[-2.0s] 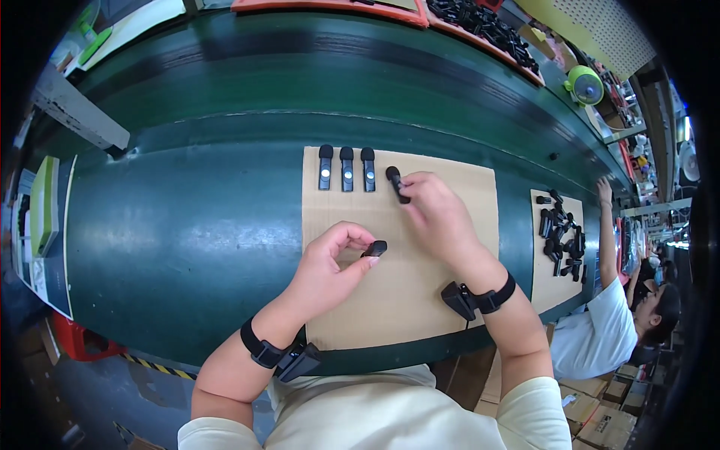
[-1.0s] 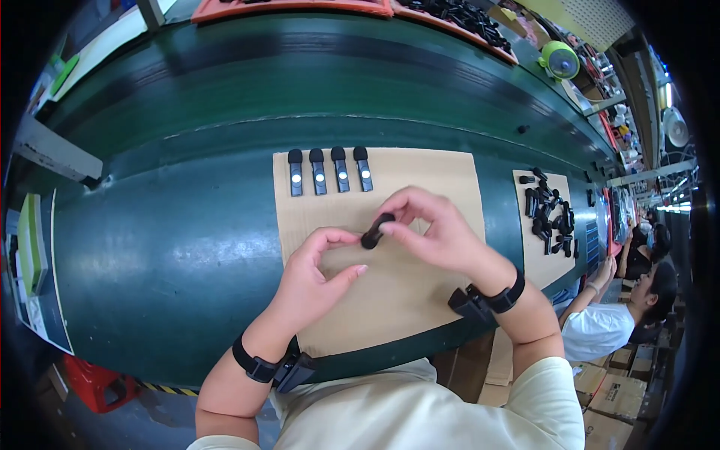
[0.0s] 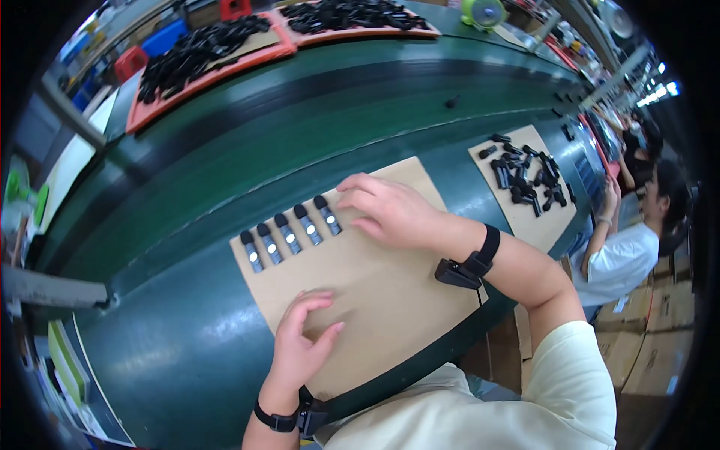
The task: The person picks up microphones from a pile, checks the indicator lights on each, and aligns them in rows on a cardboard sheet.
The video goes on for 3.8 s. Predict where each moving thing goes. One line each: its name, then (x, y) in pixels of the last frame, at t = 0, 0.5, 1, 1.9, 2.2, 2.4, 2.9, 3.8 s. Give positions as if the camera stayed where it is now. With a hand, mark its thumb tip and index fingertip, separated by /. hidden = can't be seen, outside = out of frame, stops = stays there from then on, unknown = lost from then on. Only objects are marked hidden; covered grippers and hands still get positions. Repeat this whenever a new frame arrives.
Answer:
black clip-on microphone: (451, 103) (437, 105) (426, 107) (469, 416) (424, 415) (406, 420) (408, 423) (417, 320)
left hand: (339, 325)/(329, 302) (263, 310)/(238, 282) (241, 322)/(204, 271) (407, 380)/(405, 369) (391, 380)/(388, 368) (383, 383)/(380, 374) (383, 383)/(382, 375) (386, 354)/(390, 327)
right hand: (360, 222)/(347, 208) (439, 107)/(435, 94) (402, 119)/(399, 106) (430, 373)/(423, 358) (416, 372)/(412, 352) (408, 380)/(403, 360) (407, 388)/(409, 375) (402, 291)/(386, 280)

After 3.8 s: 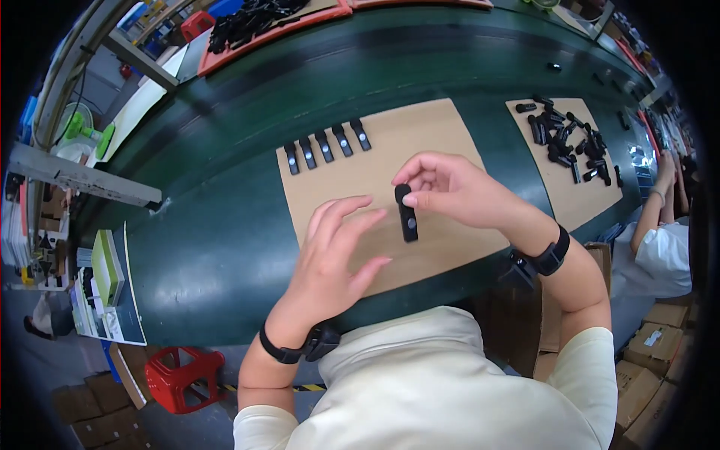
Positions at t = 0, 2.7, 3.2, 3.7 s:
black clip-on microphone: (406, 213) (379, 131) stops
right hand: (406, 199)/(395, 189) (449, 173)/(447, 170) (448, 176)/(446, 173) (453, 163)/(451, 160)

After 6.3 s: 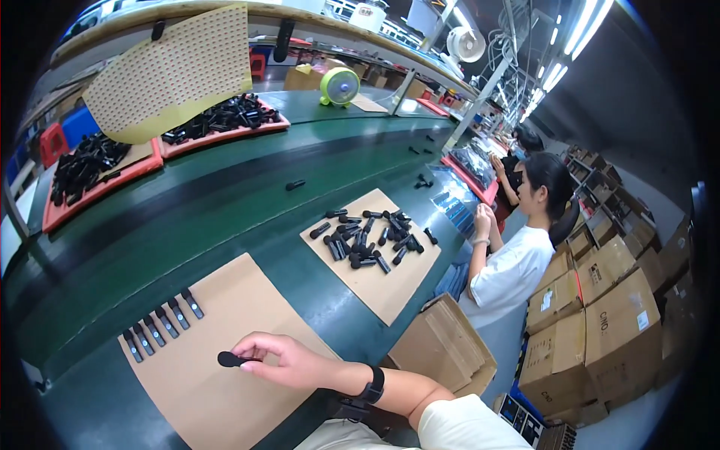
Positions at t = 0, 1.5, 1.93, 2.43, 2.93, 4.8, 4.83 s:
black clip-on microphone: (238, 360) (196, 389) (196, 395) (202, 392) (201, 388) (205, 296) (205, 296)
black clip-on microphone: (295, 184) (295, 184) (295, 184) (295, 184) (295, 184) (295, 184) (223, 219)
right hand: (245, 368)/(234, 354) (225, 397)/(211, 378) (225, 402)/(210, 383) (223, 398)/(212, 383) (228, 396)/(210, 381) (205, 250)/(203, 240) (206, 243)/(203, 233)

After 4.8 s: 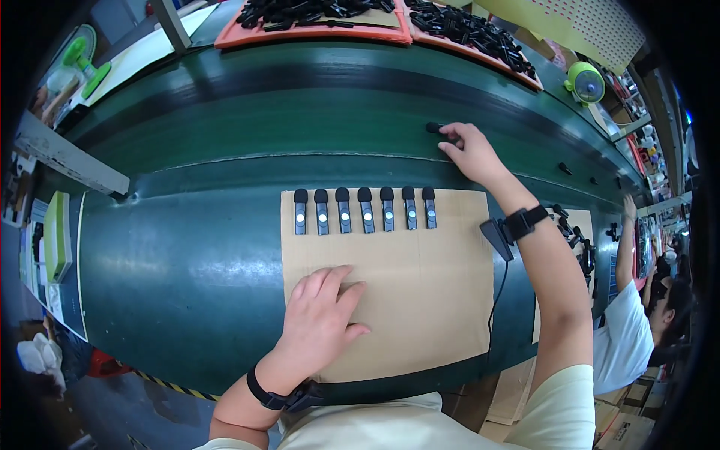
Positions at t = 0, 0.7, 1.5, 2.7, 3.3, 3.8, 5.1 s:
black clip-on microphone: (442, 130) (378, 316) (375, 327) (438, 259) (452, 212) stops
black clip-on microphone: (565, 169) (565, 169) (565, 169) (565, 169) (565, 169) (565, 169) (380, 322)
left hand: (362, 329)/(361, 290) (372, 322)/(365, 286) (371, 328)/(373, 310) (365, 328)/(366, 280) (363, 331)/(366, 284) (362, 332)/(363, 286) (370, 330)/(366, 303)
right hand: (440, 149)/(441, 137) (398, 309)/(395, 286) (391, 326)/(395, 306) (442, 263)/(445, 245) (458, 236)/(458, 225) (485, 186)/(485, 169) (398, 324)/(404, 301)

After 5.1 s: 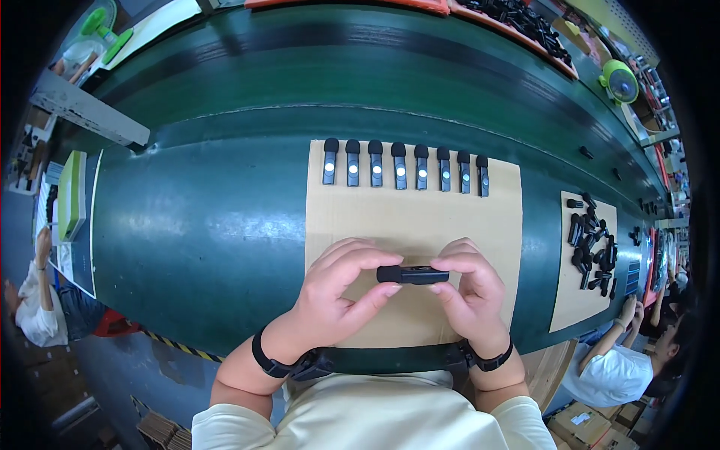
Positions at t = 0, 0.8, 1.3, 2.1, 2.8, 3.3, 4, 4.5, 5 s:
black clip-on microphone: (413, 274) (411, 283) (412, 285) (414, 284) (412, 286) (420, 286) (499, 204) (497, 176) (498, 177)
black clip-on microphone: (586, 152) (586, 152) (586, 152) (586, 152) (586, 152) (586, 152) (586, 152) (586, 152) (513, 111)
left hand: (394, 291)/(393, 259) (401, 295)/(402, 271) (401, 295)/(405, 272) (399, 295)/(408, 273) (403, 298)/(409, 275) (402, 292)/(404, 275) (388, 302)/(396, 249) (387, 305)/(397, 251) (392, 294)/(395, 249)
right hand: (424, 287)/(433, 262) (419, 299)/(427, 271) (417, 295)/(427, 269) (417, 294)/(427, 271) (416, 292)/(427, 273) (419, 296)/(422, 279) (503, 227)/(507, 221) (504, 201)/(506, 189) (521, 122)/(521, 108)

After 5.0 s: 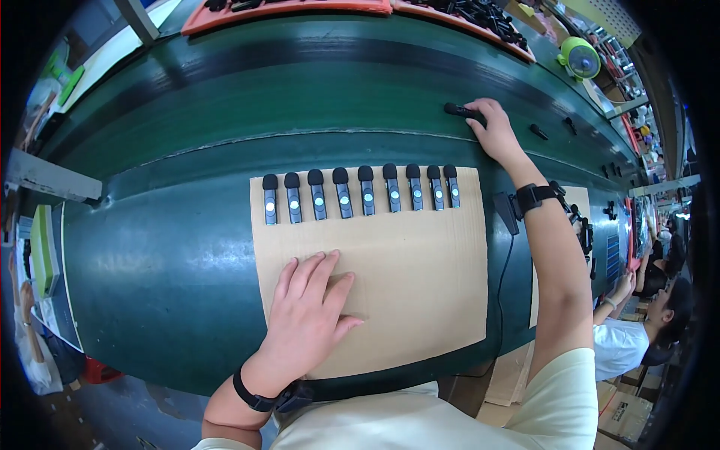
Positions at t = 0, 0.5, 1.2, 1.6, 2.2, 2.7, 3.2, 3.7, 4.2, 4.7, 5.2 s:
black clip-on microphone: (461, 111) (371, 322) (340, 344) (346, 341) (440, 256) (478, 215) (471, 193) (466, 185) stops
black clip-on microphone: (538, 132) (538, 132) (538, 132) (538, 132) (538, 132) (538, 132) (538, 132) (538, 132) (463, 111) (338, 347) (340, 336)
left hand: (354, 322)/(348, 279) (354, 323)/(342, 283) (356, 327)/(355, 305) (359, 329)/(357, 309) (361, 325)/(359, 304) (351, 328)/(351, 282) unknown
right hand: (474, 118)/(472, 103) (414, 293)/(410, 269) (383, 323)/(384, 299) (381, 326)/(382, 305) (372, 326)/(374, 308) (483, 228)/(486, 217) (472, 215)/(473, 208) (478, 167)/(478, 155) (472, 123)/(473, 111) (390, 307)/(386, 285) (380, 320)/(380, 294)

